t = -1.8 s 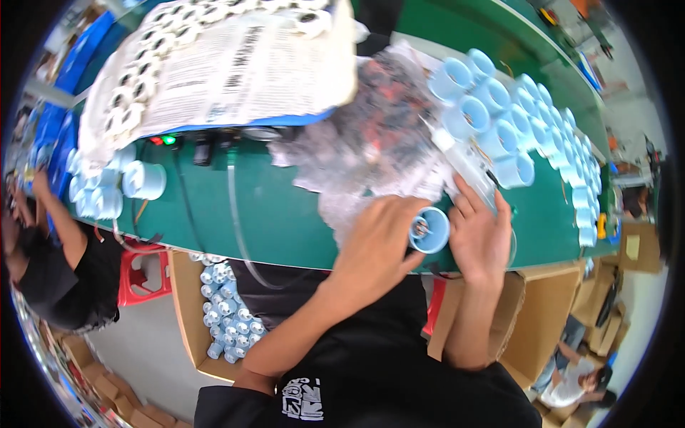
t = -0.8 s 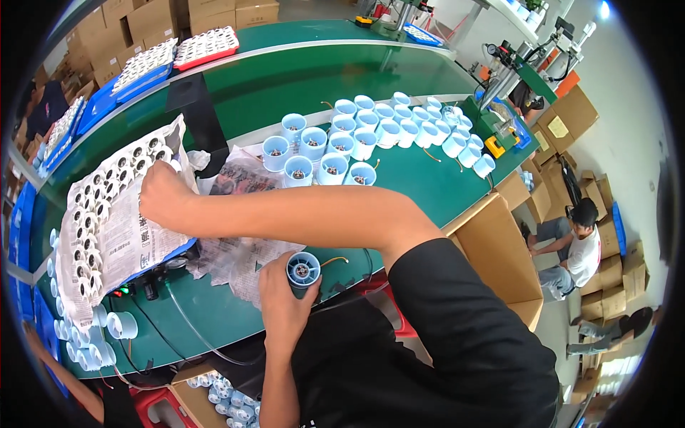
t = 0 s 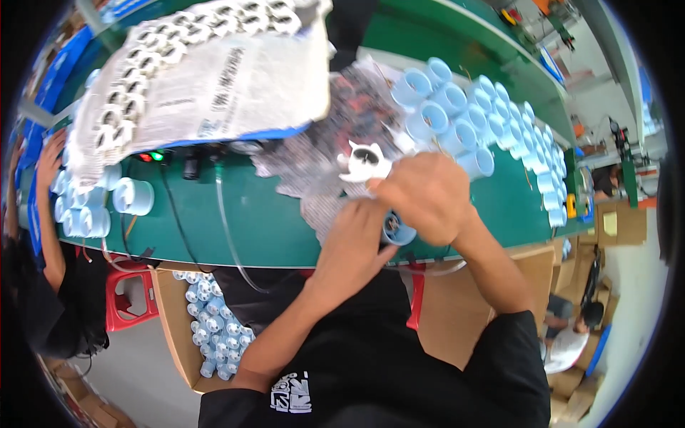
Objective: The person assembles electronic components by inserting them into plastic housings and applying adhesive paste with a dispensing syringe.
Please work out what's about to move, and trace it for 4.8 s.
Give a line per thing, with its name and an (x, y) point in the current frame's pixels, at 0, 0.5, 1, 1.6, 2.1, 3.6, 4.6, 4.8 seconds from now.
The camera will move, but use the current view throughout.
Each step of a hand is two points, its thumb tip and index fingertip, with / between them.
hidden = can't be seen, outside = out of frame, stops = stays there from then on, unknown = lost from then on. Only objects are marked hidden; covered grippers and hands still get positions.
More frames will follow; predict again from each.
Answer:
light blue plastic housing: (398, 227) (399, 228) (398, 225) (400, 221) (302, 227) hidden hidden hidden
white fan impeller: (365, 163) (400, 226) (396, 224) (397, 221) (300, 227) hidden hidden hidden
light blue plastic housing: (557, 217) (557, 217) (557, 217) (557, 217) hidden (563, 226) (409, 191) (448, 182)
left hand: (394, 245)/(392, 203) (390, 247)/(395, 201) (389, 247)/(397, 202) (391, 243)/(397, 199) (333, 239)/(256, 195) (62, 185)/(66, 171) (415, 217)/(403, 166) (449, 200)/(450, 146)
right hand: (393, 186)/(391, 177) (416, 223)/(416, 224) (408, 233)/(408, 221) (436, 208)/(441, 234) (447, 228)/(433, 249) (565, 229)/(573, 225) (461, 217)/(446, 207) (443, 217)/(427, 198)

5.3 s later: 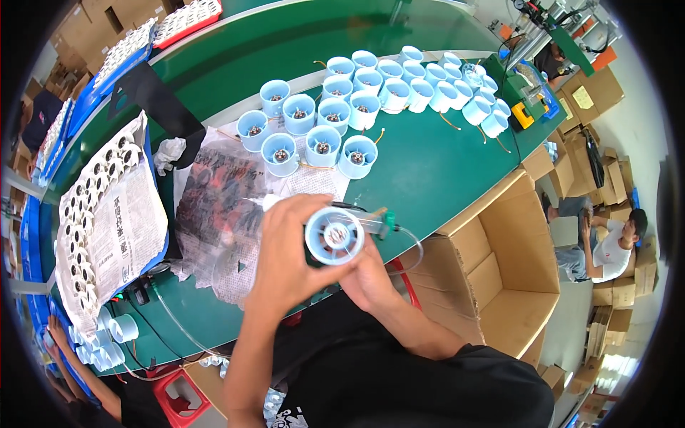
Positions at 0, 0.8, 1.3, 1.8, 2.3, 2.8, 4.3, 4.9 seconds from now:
clear dispensing syringe: (364, 223) (367, 200) (367, 262) (356, 263) (351, 268) (349, 249) (305, 213) (305, 213)
light blue plastic housing: (334, 235) (254, 290) (254, 288) (255, 289) (255, 290) (252, 285) (262, 294) (257, 292)
white fan impeller: (130, 156) hidden hidden hidden hidden hidden (120, 183) (282, 280)
left hand: (347, 256)/(325, 203) (304, 296)/(274, 259) (304, 295)/(272, 259) unknown
right hand: (341, 240)/(337, 212) (398, 198)/(364, 167) (360, 271)/(352, 241) (346, 273)/(343, 242) (344, 278)/(342, 244) (364, 246)/(351, 215) (143, 174)/(142, 165) (307, 265)/(311, 264)

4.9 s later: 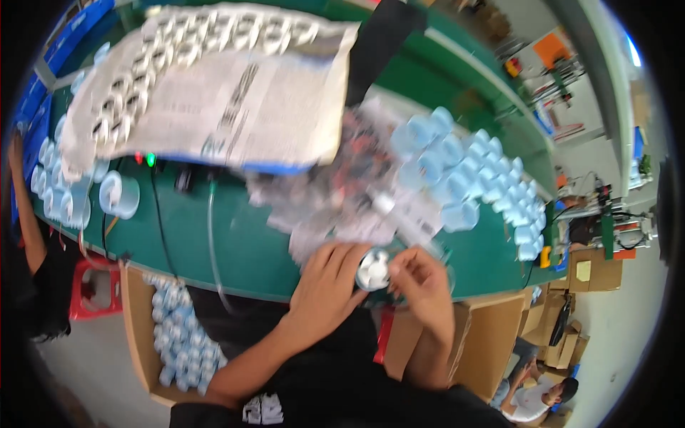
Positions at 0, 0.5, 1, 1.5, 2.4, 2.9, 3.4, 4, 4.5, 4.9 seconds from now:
clear dispensing syringe: (409, 227) (409, 227) (409, 227) (409, 227) (409, 227) (409, 227) (409, 227) (409, 227) (409, 227) (421, 238)
light blue plastic housing: (375, 271) (374, 268) (376, 265) (353, 267) (74, 109) hidden hidden hidden hidden hidden
white fan impeller: (375, 270) (369, 266) (372, 264) (355, 264) hidden hidden hidden hidden hidden hidden
light blue plastic housing: hidden hidden hidden hidden hidden (533, 212) (514, 212) (429, 234) (444, 231) (486, 314)
left hand: (361, 292)/(367, 245) (361, 288)/(369, 243) (363, 286)/(372, 240) (373, 290)/(348, 239) (79, 100)/(73, 101) (283, 264)/(278, 271) (327, 282)/(320, 283) (392, 250)/(408, 202) (436, 250)/(419, 206) (462, 336)/(478, 277)
right hand: (391, 267)/(391, 269) (390, 281)/(384, 273) (428, 250)/(419, 280) (429, 267)/(414, 291) (388, 272)/(391, 292) (465, 240)/(463, 250) (512, 214)/(516, 215) (401, 250)/(403, 245) (428, 258)/(410, 240) (447, 270)/(437, 237)

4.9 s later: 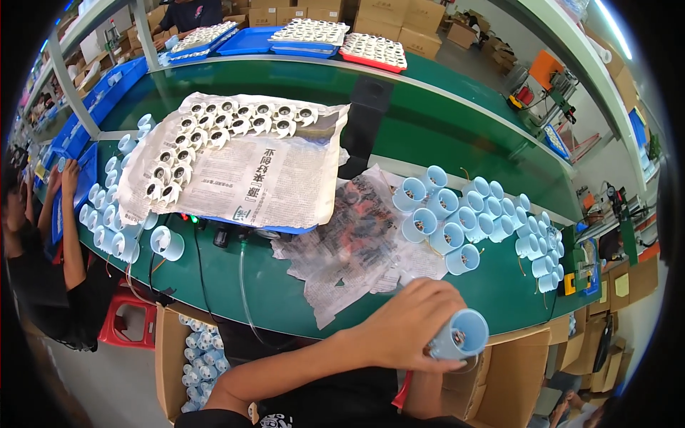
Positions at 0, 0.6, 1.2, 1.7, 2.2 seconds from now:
clear dispensing syringe: (425, 284) (440, 301) (429, 312) stops
light blue plastic housing: (460, 335) (362, 298) stops
left hand: (455, 364)/(466, 309) (364, 320)/(362, 279) (363, 323)/(364, 283) unknown
right hand: (448, 310)/(440, 282) (464, 303)/(446, 280) (435, 316)/(427, 297) stops

